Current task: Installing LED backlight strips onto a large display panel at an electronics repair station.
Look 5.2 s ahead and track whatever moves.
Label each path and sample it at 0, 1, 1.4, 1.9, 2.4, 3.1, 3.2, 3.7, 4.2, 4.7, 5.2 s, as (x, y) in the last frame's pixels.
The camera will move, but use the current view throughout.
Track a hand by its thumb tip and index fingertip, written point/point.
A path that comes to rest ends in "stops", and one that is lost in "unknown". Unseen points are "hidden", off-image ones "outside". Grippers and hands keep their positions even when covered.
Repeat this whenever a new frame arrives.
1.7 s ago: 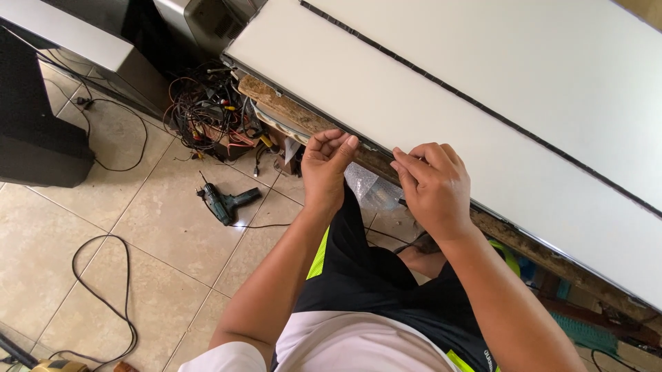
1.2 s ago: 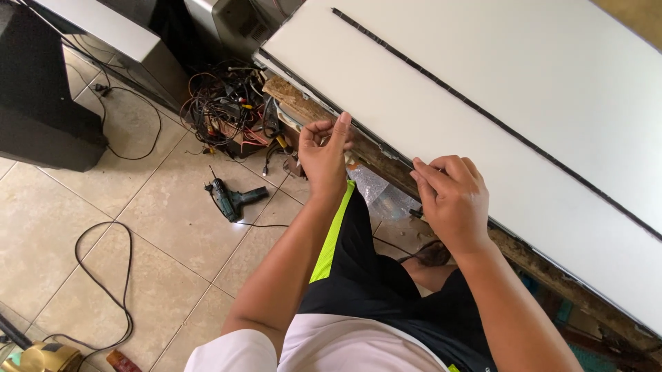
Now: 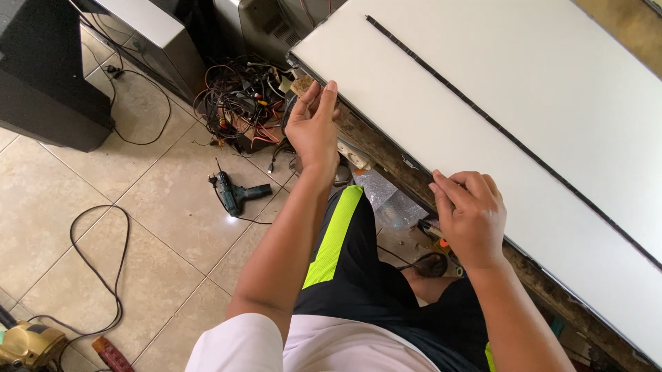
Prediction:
thin dark panel edge trim strip: (490, 224) (488, 224) (484, 220) (484, 220) (485, 221) (488, 224) (488, 223) (506, 235) (507, 234) (504, 232) (490, 222)
left hand: (333, 86)/(320, 83) (323, 75)/(303, 78) (302, 64)/(282, 63) (300, 59)/(286, 62) (301, 59)/(287, 61) (400, 148)/(391, 151) (401, 147)/(392, 152) (398, 147)/(393, 152) (388, 147)/(391, 150) (361, 126)/(357, 124) (343, 123)/(343, 122)
right hand: (434, 183)/(436, 176) (420, 181)/(428, 169) (417, 169)/(417, 161) (416, 169)/(416, 162) (419, 167)/(417, 162) (419, 168)/(417, 166) (420, 168)/(418, 166) (435, 182)/(435, 180) (434, 181)/(437, 179) (425, 179)/(432, 171) (415, 166)/(413, 163)

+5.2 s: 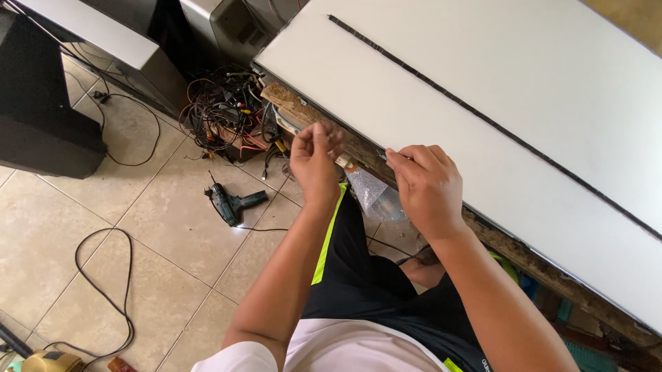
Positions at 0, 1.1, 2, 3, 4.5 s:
thin dark panel edge trim strip: (472, 208) (460, 203) (444, 194) (428, 184) (420, 177)
left hand: (317, 124)/(318, 123) (305, 97)/(299, 98) (289, 99)/(295, 97) (289, 82)/(288, 88) (291, 101)/(277, 89)
right hand: (392, 160)/(390, 157) (360, 140)/(359, 132) (326, 123)/(328, 111) (325, 115)/(319, 109) (323, 111)/(314, 105)

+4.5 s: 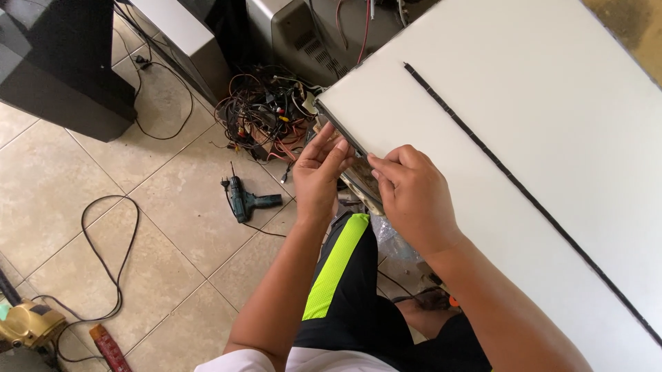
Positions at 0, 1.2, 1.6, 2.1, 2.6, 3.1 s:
thin dark panel edge trim strip: (465, 269) (467, 280) (471, 288) (487, 289) (491, 295) (489, 290)
left hand: (344, 144)/(330, 125) (338, 147)/(347, 147) (369, 156)/(356, 153) (385, 171)/(365, 163) (385, 167)/(370, 164) (372, 161)/(370, 160)
right hand: (377, 170)/(369, 160) (391, 190)/(389, 176) (400, 201)/(397, 187) (409, 208)/(406, 196) (413, 210)/(406, 194) (394, 191)/(395, 180)

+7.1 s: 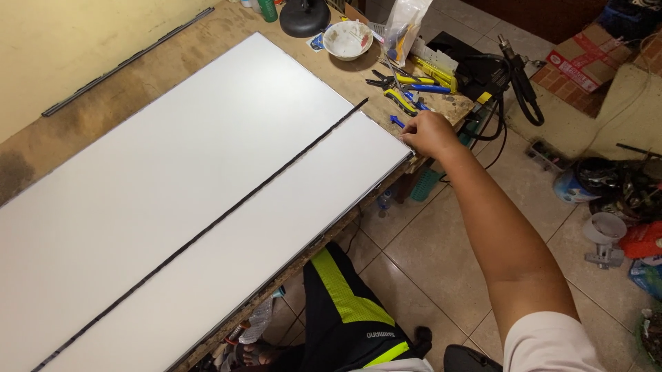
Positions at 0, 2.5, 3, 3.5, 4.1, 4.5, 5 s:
thin dark panel edge trim strip: (274, 278) (277, 299) (249, 306) (236, 307) (208, 317) (202, 321) (186, 328)
blue plastic pry tool: (404, 127) (374, 144) hidden hidden hidden hidden hidden
right hand: (403, 140)/(404, 137) (341, 224)/(333, 217) unknown

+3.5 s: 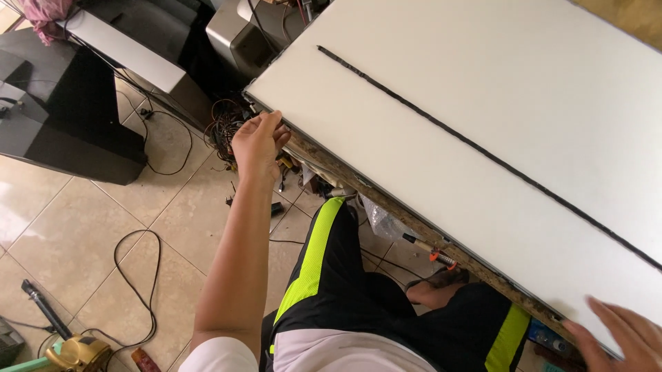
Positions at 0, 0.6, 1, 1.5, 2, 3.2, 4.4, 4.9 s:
thin dark panel edge trim strip: (432, 228) (442, 220) (444, 219) (440, 210) (453, 226) (469, 245) (463, 233) (467, 240)
left hand: (277, 113)/(275, 118) (270, 127)/(283, 118) (273, 126)/(288, 117) (277, 114)/(287, 115) (311, 150)/(319, 148) (423, 206)/(418, 217) (404, 195)/(396, 203) (466, 244)/(450, 248)
right hand: (536, 319)/(552, 277) (290, 133)/(294, 118) (294, 135)/(290, 116) (299, 137)/(286, 118) (357, 180)/(355, 158) (450, 247)/(455, 234) (484, 257)/(481, 252) (508, 272)/(497, 268)

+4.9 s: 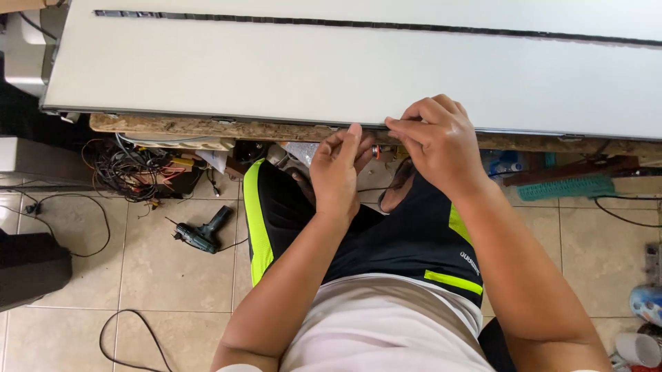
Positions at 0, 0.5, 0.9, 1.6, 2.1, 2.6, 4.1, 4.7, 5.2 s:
thin dark panel edge trim strip: (378, 126) (403, 126) (392, 128) (384, 128) (391, 127) (401, 126) (424, 129) (444, 129) (451, 132)
left hand: (353, 123)/(348, 138) (373, 121)/(366, 139) (413, 122)/(396, 137) (446, 125)/(427, 142) (478, 128)/(455, 143) (491, 124)/(464, 137) (550, 128)/(515, 140) (595, 140)/(565, 146) (603, 134)/(581, 141)
right hand: (399, 124)/(390, 126) (444, 132)/(441, 123) (468, 131)/(467, 131) (489, 130)/(490, 132) (541, 132)/(544, 128) (555, 131)/(552, 130) (599, 133)/(599, 134) (650, 134)/(661, 131) (643, 139)/(646, 135)

